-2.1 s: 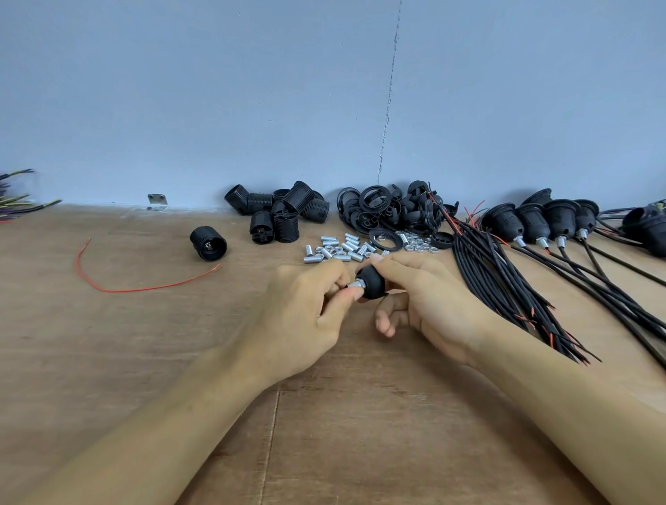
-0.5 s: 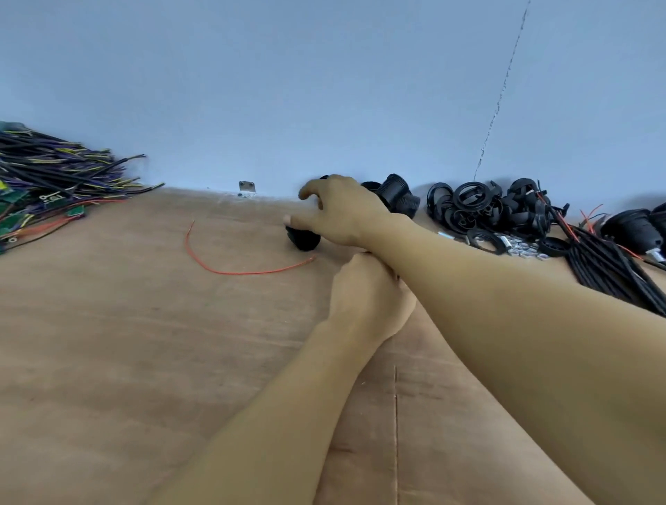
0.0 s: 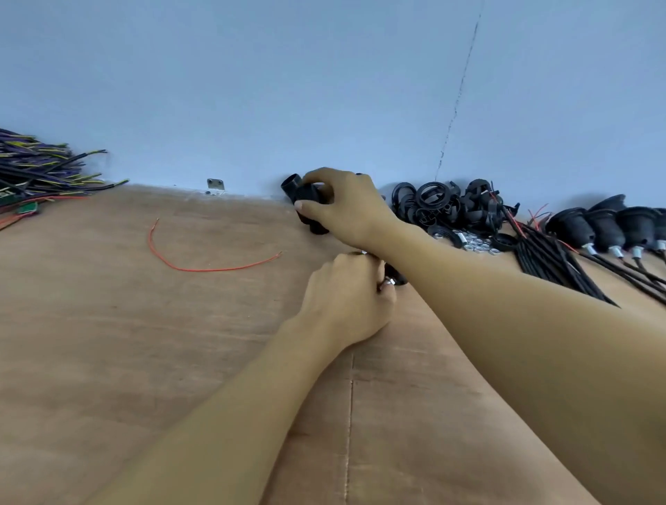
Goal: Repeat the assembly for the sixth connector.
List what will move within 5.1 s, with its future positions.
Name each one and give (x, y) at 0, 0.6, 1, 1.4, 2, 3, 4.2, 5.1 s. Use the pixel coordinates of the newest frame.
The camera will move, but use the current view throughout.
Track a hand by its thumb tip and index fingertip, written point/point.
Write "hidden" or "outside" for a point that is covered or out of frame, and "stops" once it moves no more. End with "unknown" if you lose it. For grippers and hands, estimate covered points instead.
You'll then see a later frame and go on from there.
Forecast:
black socket cap with metal stem: (393, 276) (402, 264) (400, 269) (399, 274) (396, 282) hidden hidden (389, 258)
black threaded socket body: (310, 202) (441, 242) (447, 286) (411, 270) (399, 256) (399, 277) (402, 269) (403, 297)
black cable with red and black leads: hidden hidden hidden hidden hidden (436, 233) (465, 234) (461, 250)
left hand: (388, 279)/(379, 288) (390, 274)/(394, 259) (439, 304)/(431, 268) (416, 266)/(396, 253) (410, 245)/(397, 252) (422, 291)/(422, 257) (425, 282)/(406, 257) (409, 260)/(399, 247)
right hand: (305, 203)/(305, 181) (426, 240)/(426, 210) (439, 261)/(428, 253) (538, 276)/(550, 259) (565, 267)/(564, 248) (474, 243)/(464, 227) (504, 227)/(495, 241) (470, 255)/(459, 249)

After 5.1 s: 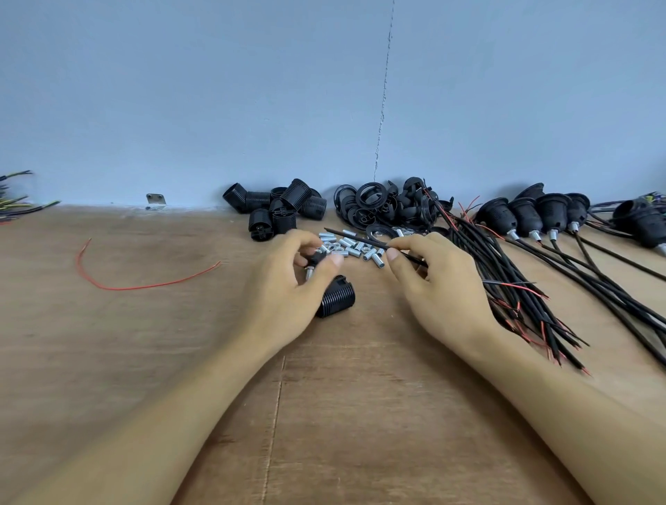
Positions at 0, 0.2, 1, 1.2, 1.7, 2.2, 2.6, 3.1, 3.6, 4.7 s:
black socket cap with metal stem: (316, 259) (314, 264) (311, 255) (306, 253) (301, 245) (307, 249) (304, 249) (308, 251) (307, 251) (309, 243)
black threaded socket body: (335, 297) (335, 297) (356, 272) (374, 266) (360, 268) (364, 280) stops
black cable with red and black leads: (385, 246) (381, 250) (354, 276) (365, 267) (371, 251) (392, 242) (384, 249) (390, 243) (387, 245) (385, 245)
left hand: (335, 260)/(326, 248) (311, 263)/(328, 247) (321, 261)/(303, 260) (319, 259)/(301, 242) (311, 255)/(297, 235) (298, 253)/(310, 241) (295, 253)/(307, 242) (300, 254)/(313, 242) (300, 255)/(312, 243) (306, 233)/(314, 239)
right hand: (393, 250)/(384, 245) (387, 253)/(381, 252) (340, 285)/(351, 257) (347, 268)/(366, 253) (352, 260)/(360, 238) (400, 239)/(395, 251) (388, 245)/(384, 258) (397, 240)/(391, 251) (396, 242)/(390, 254) (387, 244)/(380, 243)

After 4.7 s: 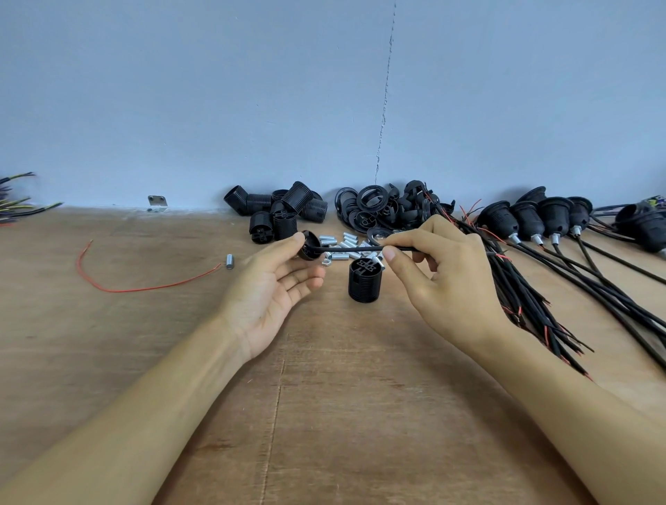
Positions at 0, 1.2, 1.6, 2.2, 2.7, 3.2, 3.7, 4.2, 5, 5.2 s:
black socket cap with metal stem: (309, 246) (354, 269) (359, 265) (359, 263) (316, 242) (346, 226) (413, 234) (408, 252) (442, 247) (452, 245)
black threaded socket body: (364, 280) (364, 280) (364, 280) (364, 280) (364, 280) (364, 280) (352, 288) (338, 291) (336, 302) (335, 301)
black cable with red and black leads: (385, 249) (398, 285) (402, 283) (367, 266) (351, 251) (353, 232) (418, 214) (392, 265) (415, 267) (410, 274)
left hand: (306, 236)/(315, 242) (344, 257)/(354, 248) (347, 264)/(352, 252) (343, 255)/(355, 252) (304, 231)/(319, 234) (326, 225)/(342, 225) (364, 278)/(360, 243) (352, 295)/(359, 266) (349, 274)/(363, 271) (358, 278)/(359, 264)
right hand: (387, 248)/(380, 247) (363, 276)/(359, 276) (364, 278)/(369, 271) (365, 272)/(360, 262) (381, 257)/(373, 257) (379, 244)/(368, 268) (414, 238)/(391, 249) (389, 275)/(392, 272) (373, 270)/(374, 258) (371, 272)/(370, 269)

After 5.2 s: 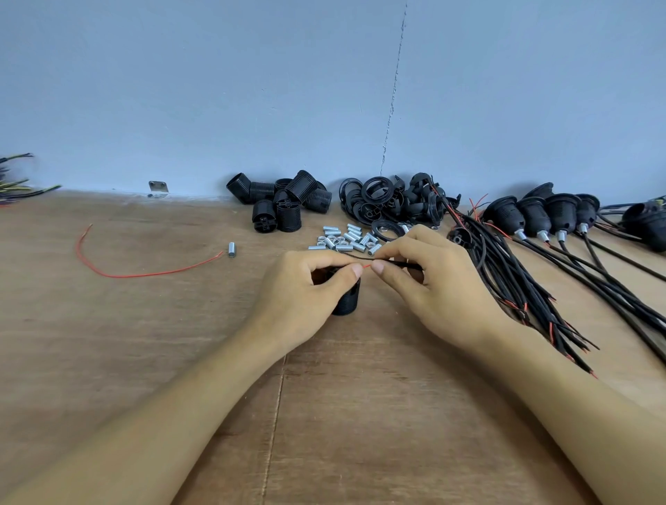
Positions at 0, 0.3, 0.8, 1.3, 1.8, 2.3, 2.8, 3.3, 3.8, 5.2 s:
black socket cap with metal stem: (460, 238) hidden hidden hidden hidden hidden hidden (467, 277) stops
black threaded socket body: (342, 292) (338, 282) (335, 274) (338, 276) stops
black cable with red and black leads: (416, 267) (419, 273) (413, 280) (418, 276) (418, 275) (421, 273) (415, 276) (413, 279) (413, 279) (408, 287)
left hand: (363, 270)/(364, 256) (370, 296)/(357, 260) (367, 291)/(352, 250) (372, 295)/(348, 262) (374, 293)/(342, 257) (374, 293)/(346, 260) (376, 286)/(347, 260) (373, 288)/(350, 259) (368, 290)/(349, 259) (356, 295)/(357, 268)
right hand: (377, 263)/(375, 261) (386, 262)/(381, 261) (373, 268)/(373, 271) (377, 265)/(373, 263) (374, 266)/(373, 265) (374, 271)/(373, 273) (363, 280)/(370, 292) (361, 281)/(381, 300) (357, 279)/(369, 302) (362, 280)/(366, 288)

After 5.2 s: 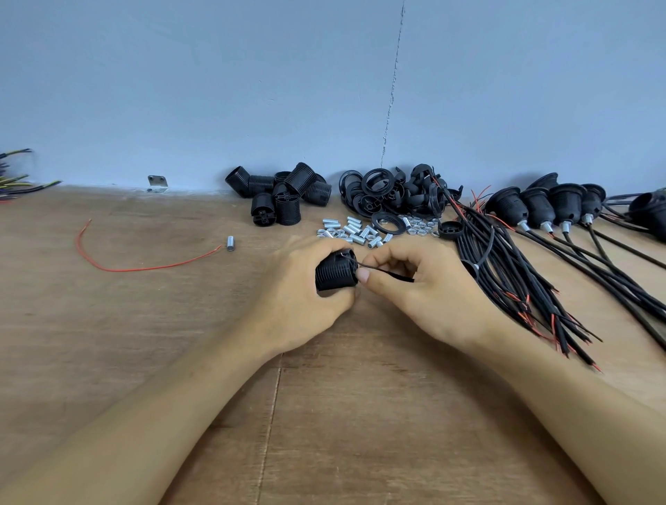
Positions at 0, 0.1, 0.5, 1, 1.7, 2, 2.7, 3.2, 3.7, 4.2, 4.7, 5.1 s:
left hand: (354, 287)/(355, 261) (352, 286)/(356, 259) (361, 292)/(354, 258) (356, 280)/(332, 248) (362, 277)/(330, 250) (364, 272)/(327, 248) (361, 278)/(332, 249) (354, 281)/(337, 249) (346, 278)/(343, 250) (354, 282)/(354, 256) (356, 294)/(366, 257) (353, 286)/(354, 254)
right hand: (360, 272)/(364, 280) (363, 270)/(365, 277) (361, 273)/(363, 281) (367, 261)/(370, 268) (362, 270)/(364, 273) (360, 267)/(364, 275) (360, 267)/(366, 280) (364, 274)/(371, 285) (368, 267)/(373, 282) (364, 266)/(366, 275) (370, 270)/(374, 280) (371, 263)/(366, 268)

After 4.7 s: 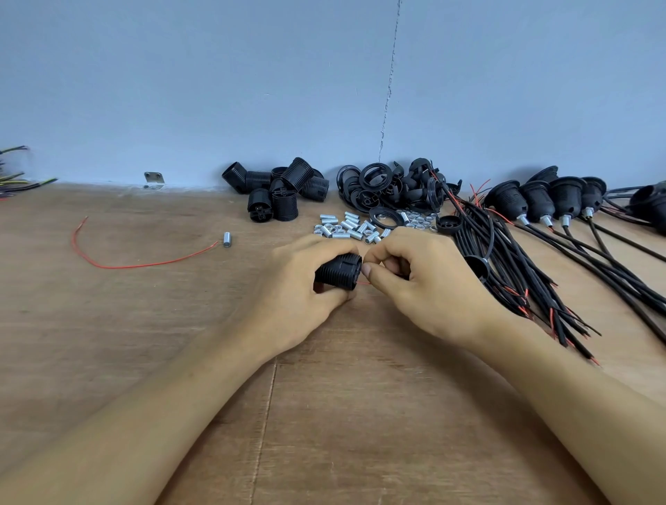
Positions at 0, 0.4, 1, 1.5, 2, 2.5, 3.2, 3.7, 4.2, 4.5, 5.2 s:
black socket cap with metal stem: (477, 268) (473, 264) (471, 263) (469, 263) (470, 264) (471, 262) (467, 264) (466, 258) (451, 261) (444, 262) (402, 238)
black threaded socket body: (338, 271) (333, 263) (333, 265) (337, 268) (336, 271) (338, 269) (340, 272) (333, 265) (327, 262) (322, 264) (337, 261)
black cable with red and black leads: (402, 276) (406, 266) (407, 267) (403, 268) (403, 272) (407, 274) (404, 273) (410, 270) (417, 265) (420, 266) (429, 233)
left hand: (353, 289)/(363, 252) (350, 281)/(350, 249) (354, 282)/(349, 251) (354, 283)/(351, 253) (352, 286)/(358, 254) (352, 282)/(360, 252) (359, 289)/(366, 256) (351, 281)/(349, 251) (346, 279)/(342, 243) (350, 282)/(338, 252) (361, 270)/(352, 251)
right hand: (366, 265)/(371, 275) (367, 258)/(362, 263) (366, 258)/(364, 263) (363, 263)/(365, 268) (361, 265)/(364, 271) (367, 261)/(369, 275) (364, 261)/(370, 279) (366, 268)/(374, 285) (374, 247)/(376, 256) (442, 226)/(446, 245) (414, 220)/(394, 217)

